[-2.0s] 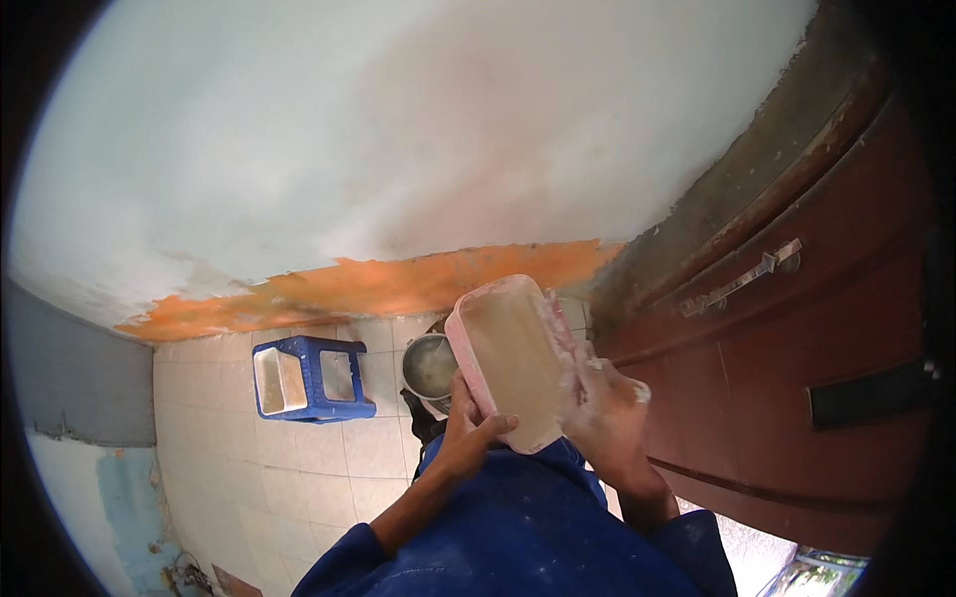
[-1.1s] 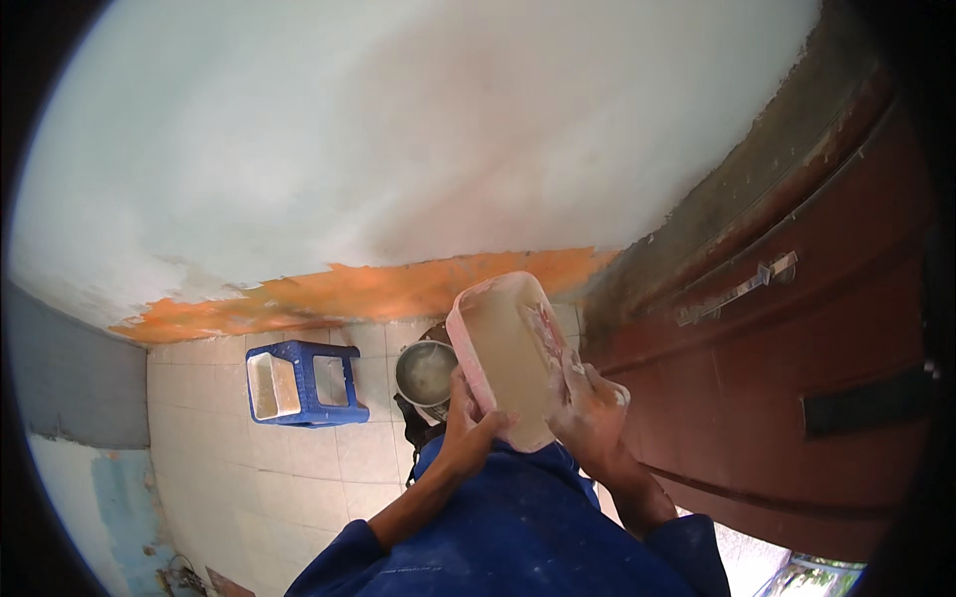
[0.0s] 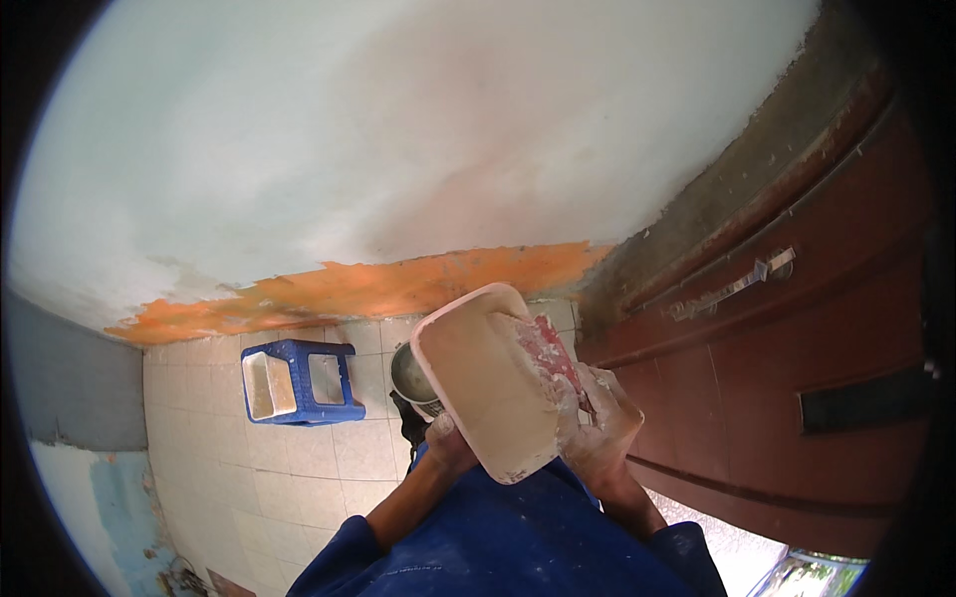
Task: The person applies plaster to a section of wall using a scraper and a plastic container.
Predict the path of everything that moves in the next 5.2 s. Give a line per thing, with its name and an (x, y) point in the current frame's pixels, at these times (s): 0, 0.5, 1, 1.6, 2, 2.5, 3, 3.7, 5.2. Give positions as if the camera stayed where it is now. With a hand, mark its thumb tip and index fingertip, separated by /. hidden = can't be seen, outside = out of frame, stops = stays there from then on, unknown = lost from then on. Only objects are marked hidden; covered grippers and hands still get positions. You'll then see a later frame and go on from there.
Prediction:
pink plastic plaster container: (493, 382) (482, 389) (474, 389) (465, 388) (462, 385) (476, 390) (478, 391) (482, 402) (483, 407)
red plaster-covered scraper: (548, 360) (544, 387) (566, 385) (534, 370) (528, 354) (534, 367) (531, 369) (517, 370) (507, 411)
right hand: (566, 387)/(571, 369) (564, 415)/(575, 402) (579, 412)/(586, 400) (545, 397)/(553, 392) (537, 373)/(553, 382) (546, 398)/(556, 401) (535, 405)/(541, 401) (525, 404)/(537, 407) (524, 454)/(515, 435)

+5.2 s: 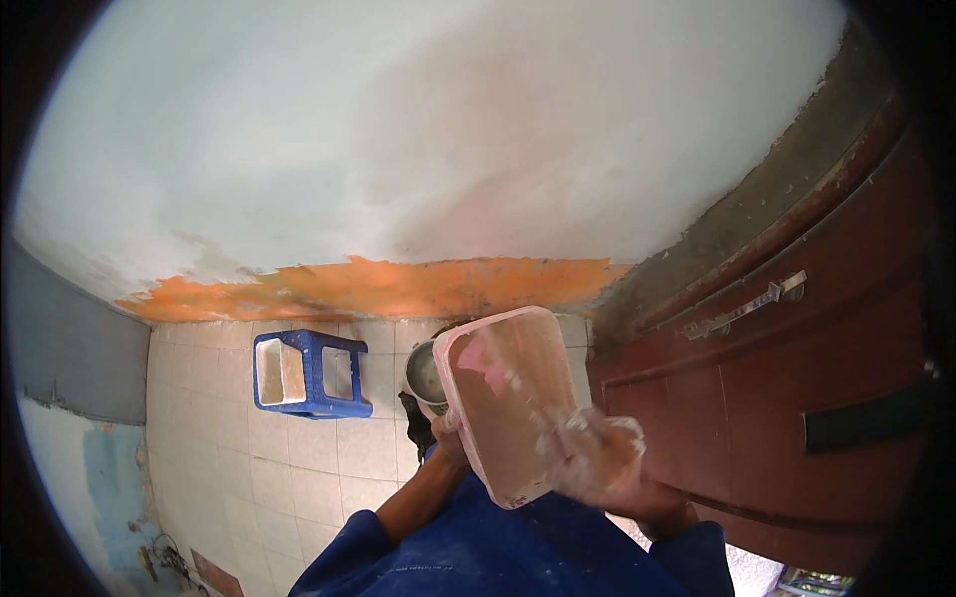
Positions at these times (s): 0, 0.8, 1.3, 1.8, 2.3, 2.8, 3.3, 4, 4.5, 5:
pink plastic plaster container: (508, 403) (515, 388) (516, 378) (512, 386) (508, 401) (515, 403) (515, 403) (511, 398) (508, 395) (509, 389)
red plaster-covered scraper: (535, 406) (514, 425) (536, 389) (563, 357) (540, 402) (538, 423) (553, 389) (510, 400) (512, 396) (555, 358)
left hand: (447, 403)/(494, 367) (450, 382)/(492, 357) (489, 371)/(505, 348) (469, 378)/(503, 360) (457, 392)/(492, 376) (464, 402)/(493, 380) (467, 399)/(497, 379) (470, 388)/(499, 370) stops
right hand: (547, 449)/(541, 430) (550, 441)/(543, 430) (543, 412)/(555, 423) (573, 379)/(587, 393) (546, 429)/(560, 443) (541, 449)/(550, 451) (553, 425)/(567, 436) (521, 428)/(533, 428) (517, 424)/(531, 431) (550, 391)/(559, 403)

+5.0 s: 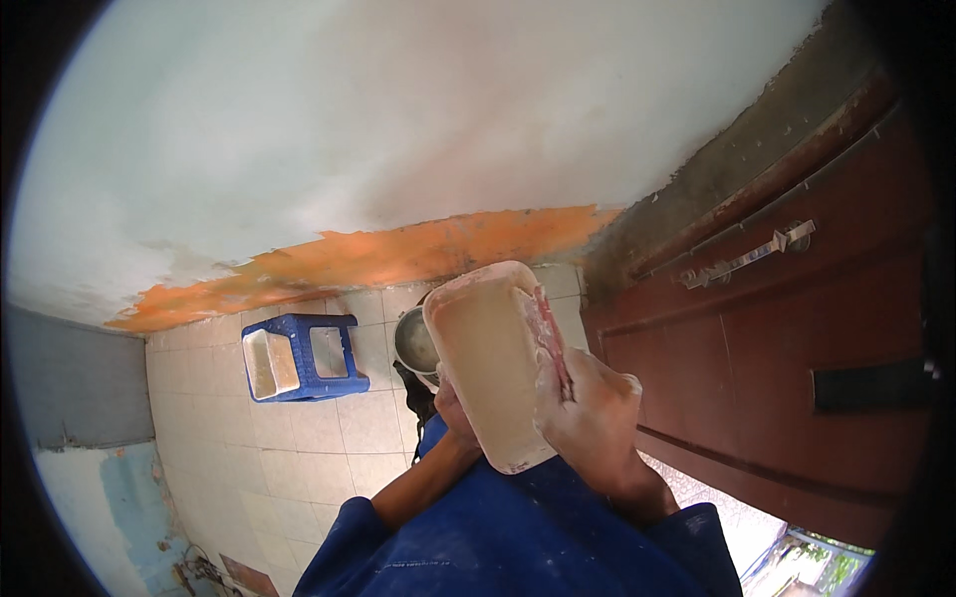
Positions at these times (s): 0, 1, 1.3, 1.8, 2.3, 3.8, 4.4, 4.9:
pink plastic plaster container: (497, 366) (503, 360) (511, 370) hidden hidden (496, 340) (493, 346) (475, 357)
red plaster-covered scraper: (544, 334) (548, 330) (517, 386) (530, 353) (506, 378) (500, 350) (484, 364) (489, 364)
right hand: (541, 372)/(552, 385) (550, 363)/(565, 375) (525, 413)/(539, 428) (532, 385)/(549, 398) (512, 407)/(527, 413) (513, 379)/(534, 387) (492, 392)/(512, 399) (498, 390)/(516, 398)

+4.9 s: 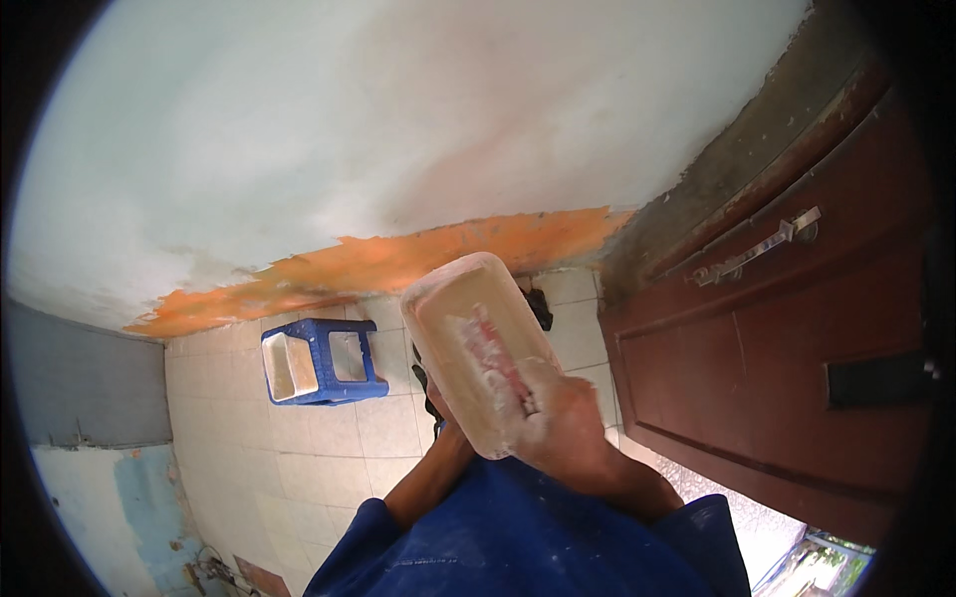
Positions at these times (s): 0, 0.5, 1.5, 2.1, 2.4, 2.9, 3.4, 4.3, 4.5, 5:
pink plastic plaster container: (482, 354) (489, 355) (501, 357) (507, 355) (507, 351) (500, 348) (499, 343) (513, 348) stops
red plaster-covered scraper: (493, 357) (489, 359) (491, 338) (508, 345) (514, 345) (513, 354) (490, 358) (498, 329) (493, 351) (484, 346)
right hand: (502, 381)/(519, 390) (492, 383)/(510, 387) (505, 366)/(525, 374) (519, 370)/(539, 385) (525, 373)/(542, 378) (510, 381)/(525, 383) (501, 381)/(518, 388) (511, 370)/(518, 365) (513, 381)/(521, 378) (501, 376)/(512, 380)

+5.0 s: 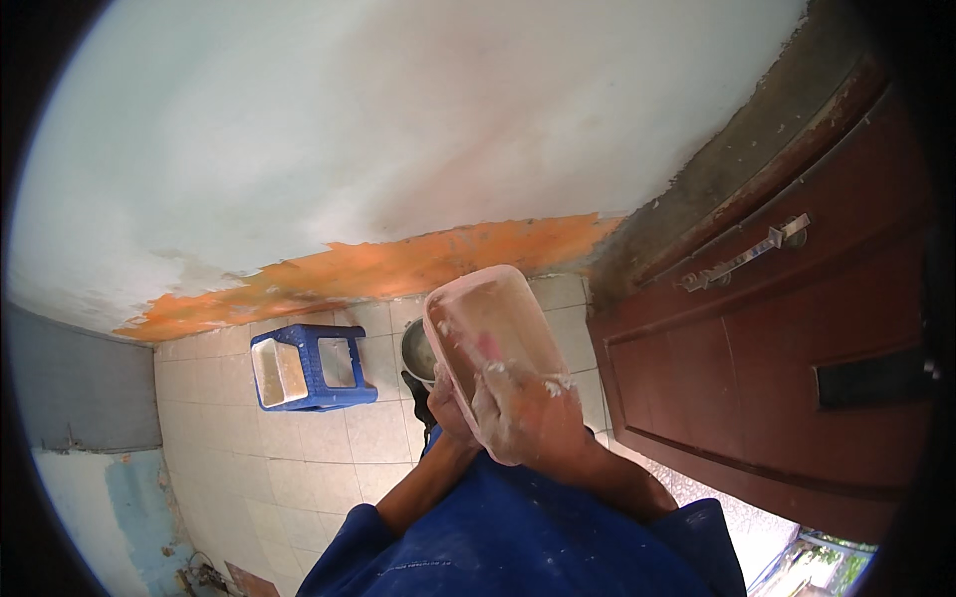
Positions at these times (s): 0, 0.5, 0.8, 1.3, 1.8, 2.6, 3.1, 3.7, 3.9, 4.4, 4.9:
red plaster-covered scraper: (471, 357) (500, 343) (526, 345) (502, 375) (529, 361) (530, 342) (538, 325) (503, 360) (510, 326) (483, 347) (520, 365)
left hand: (441, 372)/(471, 336) (446, 373)/(475, 335) (436, 370)/(469, 336) (436, 368)/(471, 338) (437, 364)/(477, 334) (443, 354)/(482, 329) (441, 355)/(482, 334) (439, 352)/(479, 329) (440, 351)/(479, 329) (445, 357)/(481, 329) (446, 359)/(482, 338)
right hand: (488, 386)/(499, 389) (519, 380)/(522, 383) (531, 379)/(543, 377) (512, 396)/(526, 403) (539, 388)/(551, 397) (534, 370)/(550, 383) (540, 357)/(553, 366) (507, 384)/(523, 397) (522, 362)/(536, 373) (498, 383)/(506, 388) (534, 399)/(543, 405)

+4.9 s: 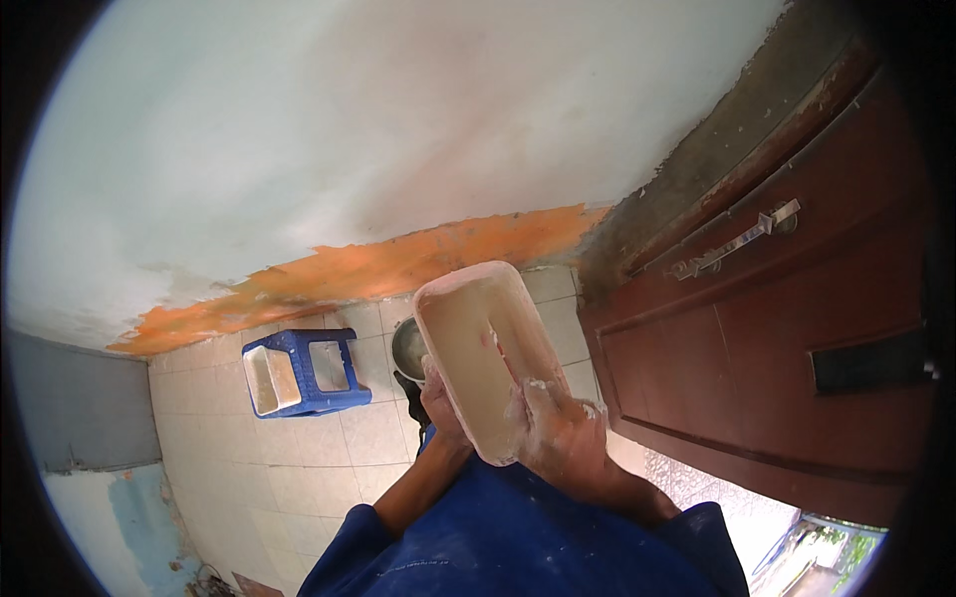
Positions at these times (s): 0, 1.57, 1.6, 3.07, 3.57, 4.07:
red plaster-covered scraper: (506, 366) (509, 343) (515, 348) (527, 341) (526, 342) (513, 335)
right hand: (523, 399)/(532, 405) (522, 377)/(539, 386) (527, 376)/(544, 386) (531, 373)/(546, 380) (526, 373)/(544, 380) (510, 373)/(528, 375)

